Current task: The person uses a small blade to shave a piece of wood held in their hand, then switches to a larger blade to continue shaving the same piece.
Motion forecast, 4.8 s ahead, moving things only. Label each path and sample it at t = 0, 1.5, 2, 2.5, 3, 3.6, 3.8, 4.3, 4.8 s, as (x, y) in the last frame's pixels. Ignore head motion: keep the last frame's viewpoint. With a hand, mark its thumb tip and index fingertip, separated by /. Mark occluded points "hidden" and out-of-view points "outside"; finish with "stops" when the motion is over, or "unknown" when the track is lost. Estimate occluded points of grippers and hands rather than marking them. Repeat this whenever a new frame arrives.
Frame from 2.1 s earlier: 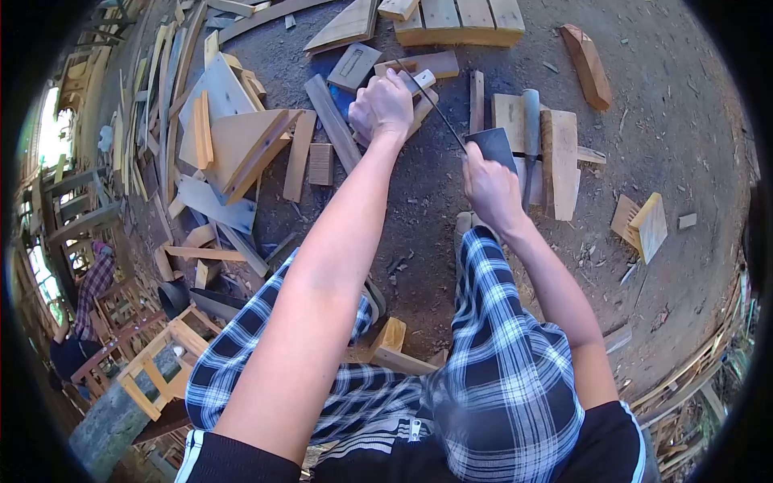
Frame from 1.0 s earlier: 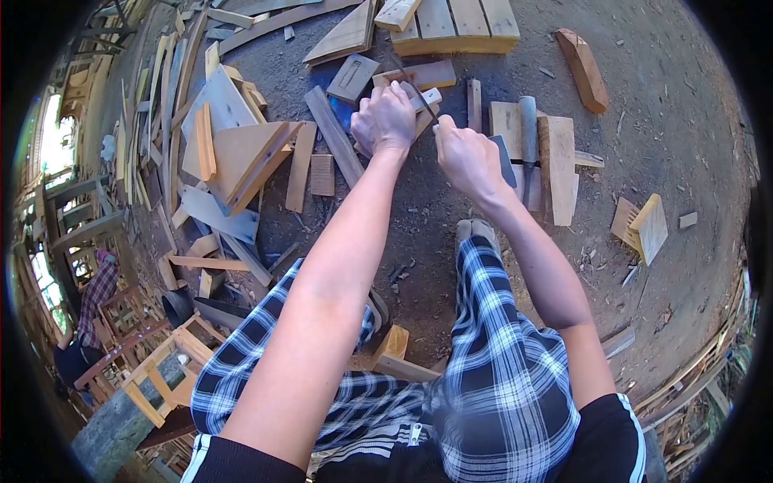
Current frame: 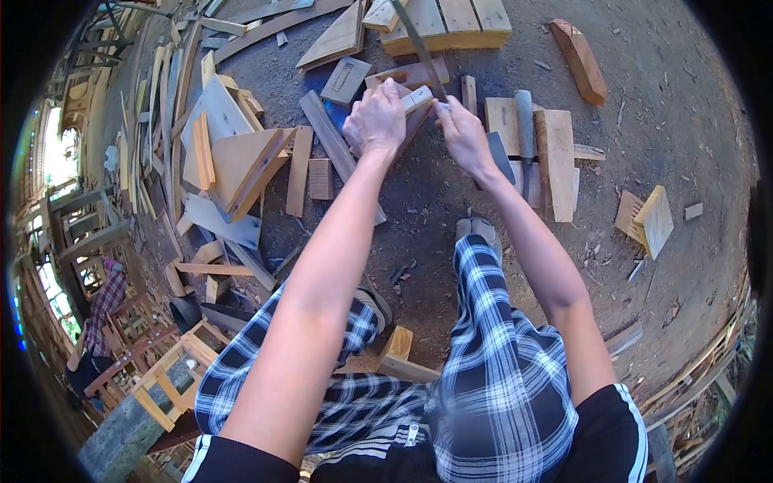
thin-bladed hand saw: (429, 66) (402, 99) (424, 125) (423, 124) (428, 131) (438, 141) (411, 111) (405, 108) (405, 101)
small pale wooden stick: (408, 104) (391, 103) (393, 100) (396, 100) (397, 101) (396, 101) (394, 101) (397, 101) (401, 104)
left hand: (390, 81)/(384, 95) (372, 81)/(361, 79) (370, 91)/(371, 102) (371, 94)/(368, 101) (372, 93)/(371, 103) (371, 90)/(369, 104) (371, 90)/(368, 103) (373, 91)/(369, 103) (376, 91)/(374, 105)
right hand: (441, 103)/(441, 107) (432, 136)/(444, 142) (450, 152)/(458, 156) (455, 164)/(462, 163) (459, 173)/(465, 173) (466, 185)/(473, 184) (431, 136)/(437, 136) stops

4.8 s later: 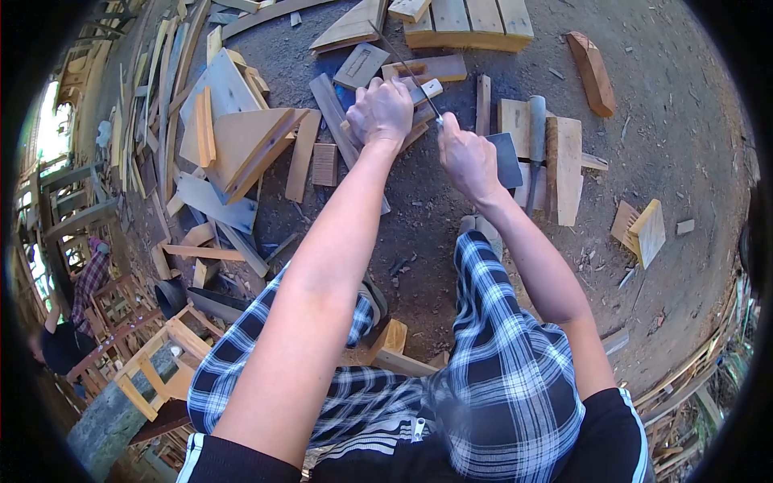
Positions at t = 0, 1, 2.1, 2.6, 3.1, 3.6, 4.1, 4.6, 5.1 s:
thin-bladed hand saw: (424, 93) (429, 101) (450, 131) (448, 125) (447, 121) (452, 129) (452, 129) (448, 124) (445, 120)
right hand: (445, 130)/(451, 133) (443, 123)/(449, 124) (470, 174)/(477, 176) (472, 166)/(477, 168) (466, 157)/(472, 157) (474, 169)/(479, 170) (473, 168)/(478, 169) (471, 166)/(476, 166) (468, 159)/(473, 159)

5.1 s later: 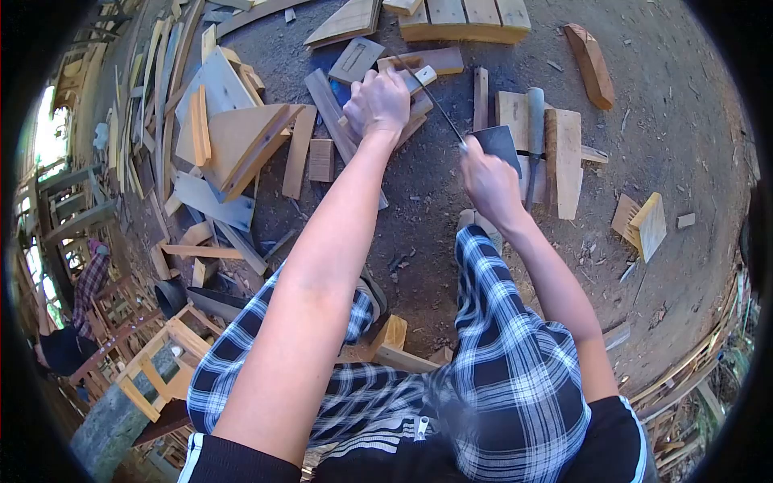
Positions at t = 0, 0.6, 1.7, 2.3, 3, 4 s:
thin-bladed hand saw: (442, 114) (450, 120) (425, 86) (417, 88) (446, 126) (451, 128)
left hand: (391, 70)/(385, 83) (393, 72)/(385, 84) (395, 73)/(388, 82) (415, 114)/(391, 69) (407, 129)/(384, 86) (409, 128)/(384, 84)
right hand: (465, 152)/(471, 152) (478, 166)/(482, 166) (439, 109)/(446, 112) (436, 114)/(440, 113) (471, 166)/(475, 167) (479, 174)/(482, 171)

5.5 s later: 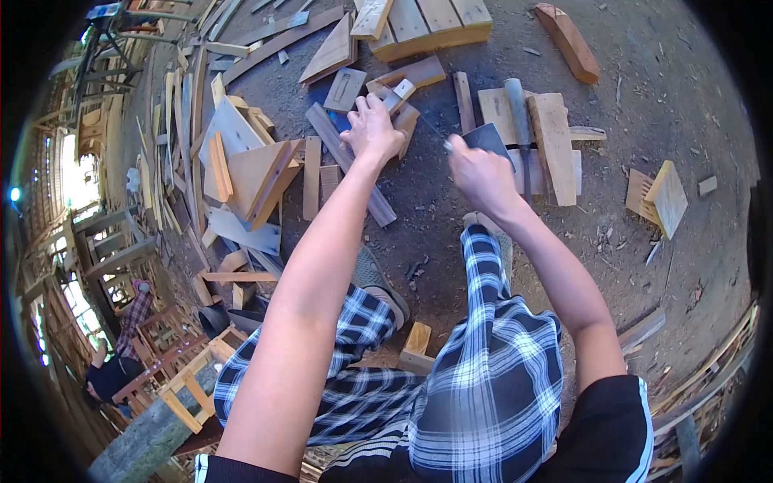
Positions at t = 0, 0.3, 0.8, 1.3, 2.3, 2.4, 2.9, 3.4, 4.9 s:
thin-bladed hand saw: (429, 124) (427, 124) (430, 126) (430, 127) (440, 139) (433, 128) (433, 129) (431, 127) (427, 123)
right hand: (457, 155)/(462, 152) (454, 155)/(457, 155) (460, 158)/(462, 157) (454, 157)/(458, 156) (464, 173)/(471, 170) (457, 156)/(462, 154) (457, 158)/(463, 159) (457, 157)/(462, 156) (450, 147)/(455, 147)

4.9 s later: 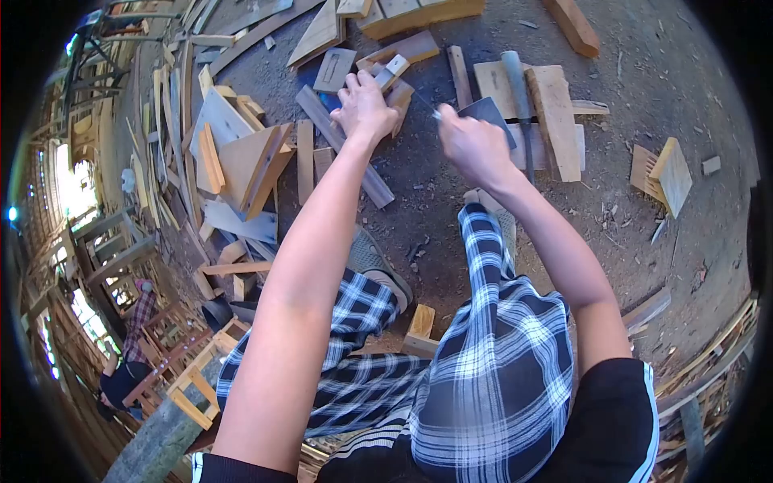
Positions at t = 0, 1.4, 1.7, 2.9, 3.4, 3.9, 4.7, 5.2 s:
thin-bladed hand saw: (422, 99) (437, 114) (401, 78) (405, 70) (376, 70) (417, 98) (396, 83) (392, 79)
small pale wooden stick: (386, 77) (387, 77) (384, 76) (405, 80) (370, 78) stops
right hand: (447, 122)/(452, 123) (462, 146)/(467, 144) (430, 106)/(433, 104) (427, 105)/(434, 104) (401, 83)/(406, 80) (446, 122)/(451, 122) (423, 101)/(426, 101) (422, 99)/(427, 98)

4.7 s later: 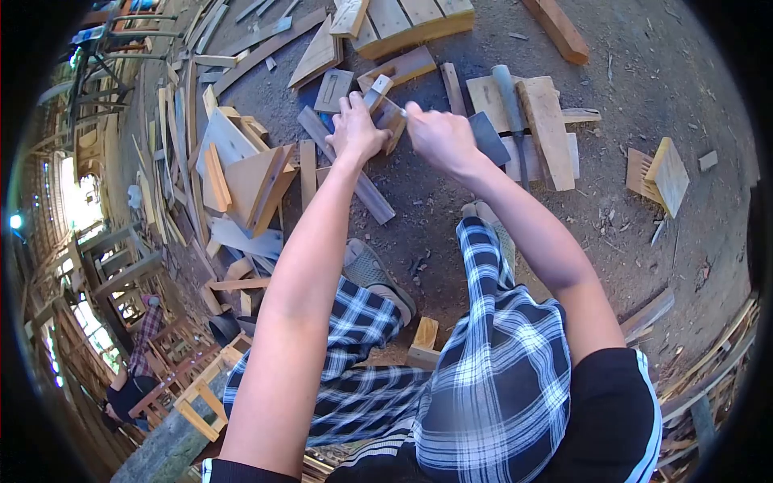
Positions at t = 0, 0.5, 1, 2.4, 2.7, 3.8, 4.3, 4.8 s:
thin-bladed hand saw: (391, 103) (388, 99) (393, 100) (420, 118) (409, 110) (414, 114) (396, 99) (389, 93)
right hand: (418, 119)/(421, 119) (417, 117)/(422, 116) (418, 115)/(422, 115) (448, 142)/(452, 141) (432, 130)/(437, 128) (441, 139)/(445, 139) (420, 117)/(425, 116) (410, 109)/(414, 108)

